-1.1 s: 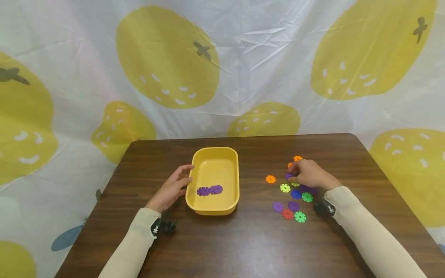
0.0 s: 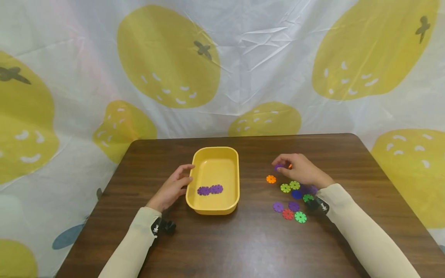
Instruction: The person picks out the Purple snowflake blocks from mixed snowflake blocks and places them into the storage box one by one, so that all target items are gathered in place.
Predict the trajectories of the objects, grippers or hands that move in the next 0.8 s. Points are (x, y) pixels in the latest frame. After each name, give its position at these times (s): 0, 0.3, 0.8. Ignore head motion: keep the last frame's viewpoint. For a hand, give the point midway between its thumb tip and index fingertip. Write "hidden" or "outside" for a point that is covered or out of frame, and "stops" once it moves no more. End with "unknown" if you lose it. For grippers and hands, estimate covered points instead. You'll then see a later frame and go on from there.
purple snowflake block: (280, 166) (273, 164) (259, 163)
right hand: (275, 166) (269, 163) (256, 161)

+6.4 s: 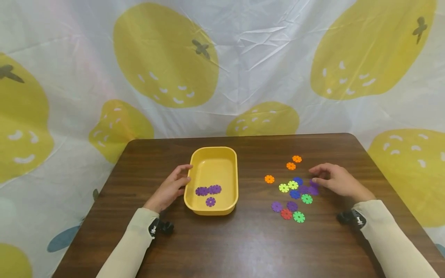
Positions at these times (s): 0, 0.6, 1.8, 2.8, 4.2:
purple snowflake block: (314, 183) (313, 182) (306, 171) (275, 165) (223, 173)
right hand: (308, 174) (309, 179) (300, 171) (271, 164) (224, 172)

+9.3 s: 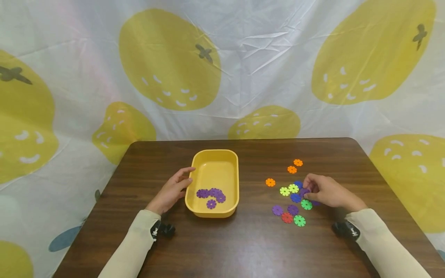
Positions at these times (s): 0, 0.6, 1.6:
dark purple snowflake block: (305, 191) (302, 179) (277, 168)
right hand: (302, 189) (297, 178) (275, 165)

